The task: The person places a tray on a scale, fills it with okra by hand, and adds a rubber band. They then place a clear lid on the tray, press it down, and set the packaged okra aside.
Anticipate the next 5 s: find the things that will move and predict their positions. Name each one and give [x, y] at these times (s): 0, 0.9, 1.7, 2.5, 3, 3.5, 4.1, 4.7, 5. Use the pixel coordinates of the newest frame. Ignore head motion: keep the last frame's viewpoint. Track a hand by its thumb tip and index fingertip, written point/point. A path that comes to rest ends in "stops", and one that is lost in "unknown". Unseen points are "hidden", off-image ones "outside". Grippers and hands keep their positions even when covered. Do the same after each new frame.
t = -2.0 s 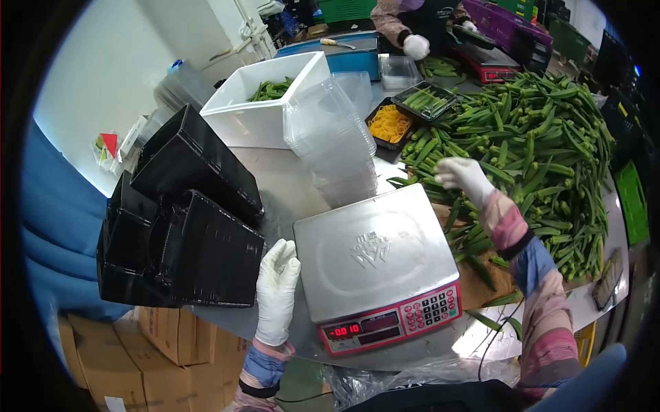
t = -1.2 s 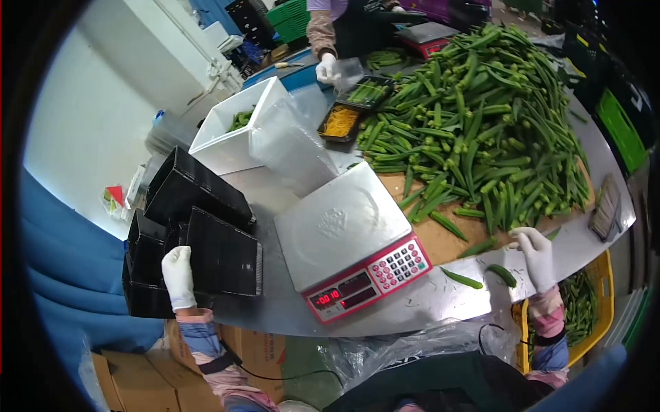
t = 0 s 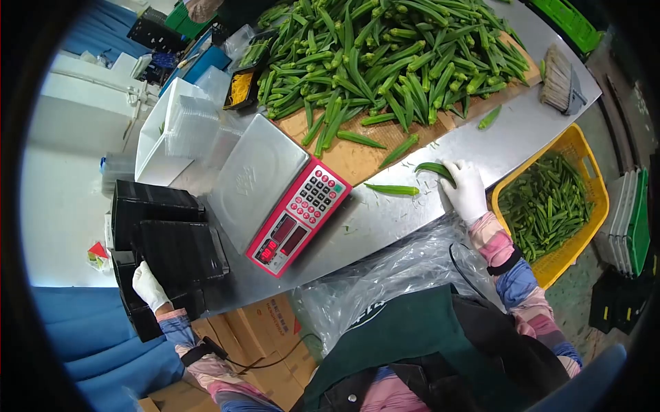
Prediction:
black plastic tray: [124, 266] [250, 194] [249, 201] stops
small bunch of okra pods: hidden hidden hidden hidden hidden [384, 142] [375, 133] [366, 123] [370, 127]
handful of okra pods: [435, 170] [414, 168] [386, 163] [415, 104] [423, 160] [471, 130] [464, 134] [460, 137] [437, 130]
left hand: [140, 261]/[146, 262] [254, 231]/[250, 216] [339, 146]/[333, 125] [402, 106]/[398, 78] [398, 174]/[389, 134] [407, 145]/[400, 135] [365, 119]/[384, 115] [363, 109]/[374, 108] [408, 116]/[392, 109]
right hand: [445, 181]/[443, 162] [422, 180]/[420, 169] [397, 155]/[395, 150] [417, 113]/[421, 97] [419, 167]/[415, 150] [461, 134]/[459, 129] [453, 137]/[452, 133] [451, 142]/[449, 138] [429, 136]/[439, 123]

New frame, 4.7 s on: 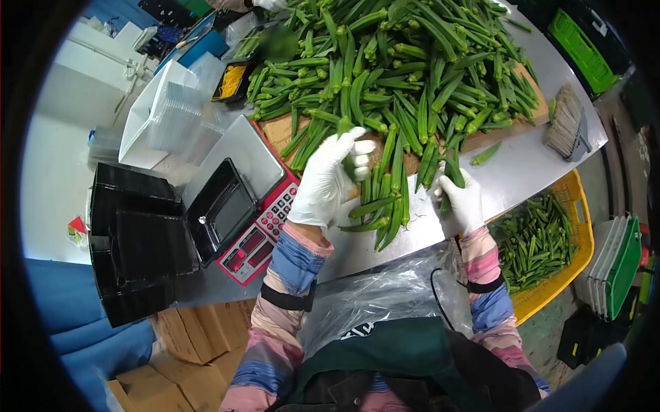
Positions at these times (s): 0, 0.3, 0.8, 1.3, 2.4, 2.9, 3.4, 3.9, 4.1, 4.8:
small bunch of okra pods: [348, 152] [351, 158] [356, 168] hidden [341, 222] [199, 226] [221, 224] stops
handful of okra pods: [452, 173] [427, 161] [427, 158] [437, 153] [419, 190] [242, 214] [222, 230] stops
single okra pod: hidden hidden hidden hidden hidden [351, 224] [351, 224] [414, 195] [561, 227] hidden
left hand: [347, 134]/[362, 132] [398, 143]/[382, 132] [354, 157]/[365, 137] unknown
right hand: [441, 177]/[439, 171] [418, 166]/[432, 153] [414, 167]/[440, 153] [433, 162]/[434, 158] [437, 162]/[388, 164] [227, 185]/[226, 185] [368, 190]/[365, 180] [439, 206]/[439, 193] [564, 227]/[576, 213] [556, 233]/[559, 219]

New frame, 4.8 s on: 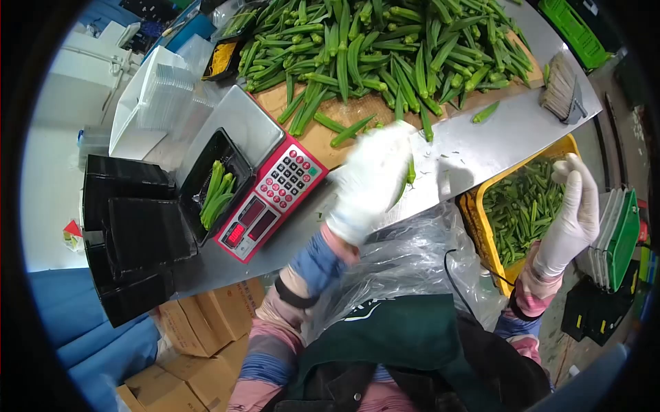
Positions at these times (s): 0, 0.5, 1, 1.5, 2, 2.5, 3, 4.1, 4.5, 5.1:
large bunch of okra pods: [386, 165] [386, 165] [383, 162] [382, 154] [372, 163] [385, 144] [383, 163] [372, 182] [348, 189] [214, 185]
left hand: [408, 154]/[408, 138] [374, 146]/[360, 139] [371, 170]/[367, 155] [397, 183]/[389, 167] [362, 193]/[357, 170] [393, 158]/[387, 133] [396, 158]/[404, 143] [341, 160]/[376, 147] [332, 165]/[354, 147] [208, 179]/[183, 152]
right hand: [569, 172]/[569, 157] [396, 124]/[412, 121] [448, 138]/[444, 133] [433, 154]/[431, 148] [406, 176]/[419, 161] [425, 129]/[437, 114] [437, 160]/[428, 157] [397, 192]/[394, 157] [431, 164]/[406, 153] [408, 159]/[398, 151]

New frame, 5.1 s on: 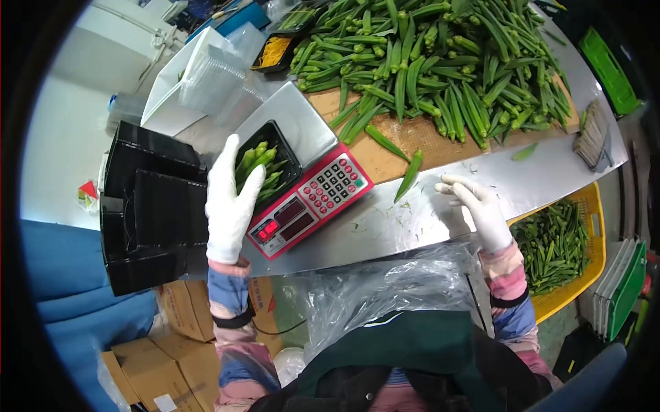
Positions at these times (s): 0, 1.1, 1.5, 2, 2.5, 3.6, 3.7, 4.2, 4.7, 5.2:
pair of okra pods: hidden [387, 203] [392, 204] [370, 199] [196, 173] [252, 186] stops
left hand: [258, 172]/[235, 140] [409, 204]/[413, 189] [404, 210]/[426, 181] [383, 200]/[395, 185] [204, 175]/[199, 157] [181, 209]/[169, 191] [179, 217]/[171, 202] [204, 216]/[197, 201] [167, 204]/[149, 194] [134, 213]/[140, 229]
right hand: [455, 188]/[445, 178] [479, 130]/[490, 123] [457, 182]/[448, 189] [427, 210]/[420, 215] [416, 222]/[411, 220] [418, 222]/[414, 218] [416, 224]/[411, 221] [399, 223]/[398, 217] [354, 194]/[354, 188] [365, 204]/[364, 196]

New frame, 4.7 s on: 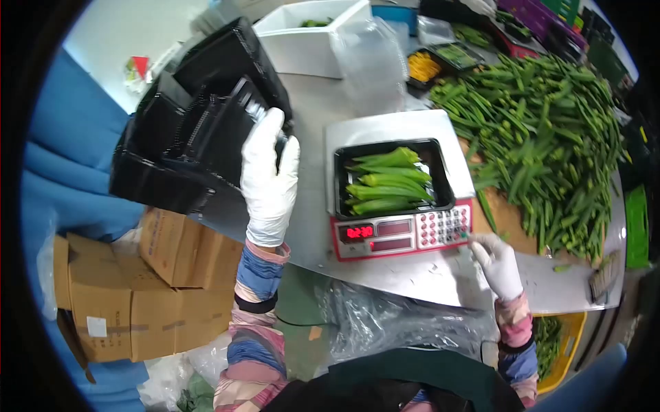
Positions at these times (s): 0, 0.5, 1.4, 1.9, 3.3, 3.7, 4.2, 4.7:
left hand: [293, 142]/[278, 116] [217, 120]/[209, 144] [360, 43]/[354, 29] [335, 80]/[326, 73] [330, 48]/[335, 52] [317, 40]/[322, 42] [314, 42]/[317, 39] [312, 43]/[316, 40]
right hand: [472, 247]/[470, 240] [466, 256]/[465, 249] [474, 271]/[474, 263] [476, 263]/[476, 258] [446, 72]/[444, 78] [385, 66]/[378, 73] [404, 65]/[405, 69] [417, 57]/[415, 57]

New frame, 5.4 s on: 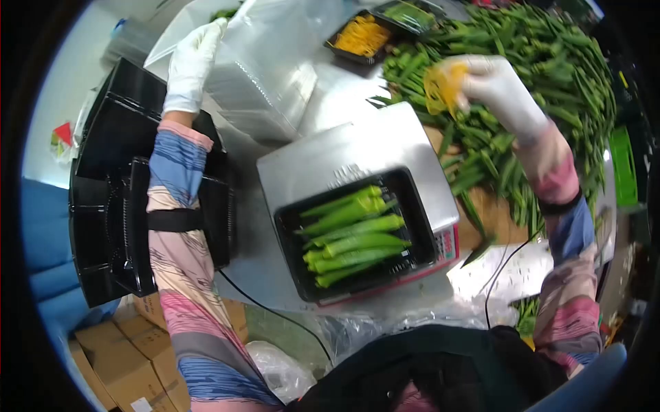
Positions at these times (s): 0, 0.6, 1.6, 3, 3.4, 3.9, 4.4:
bunch of yellow rubber bands: [443, 87] [431, 290] stops
clear plastic lid: [266, 36] [266, 36] [262, 39] [406, 336] [373, 323] [388, 311] [372, 258]
left hand: [222, 25]/[224, 28] [259, 22]/[248, 28] [223, 28]/[231, 36] [346, 373]/[353, 333] [303, 353]/[286, 326] [279, 368]/[288, 327] [284, 309]/[276, 266]
right hand: [451, 84]/[437, 78] [444, 298]/[446, 277] [445, 299]/[444, 288] [464, 307]/[463, 276] [430, 321]/[437, 287] [479, 281]/[482, 238] [459, 239]/[458, 204]

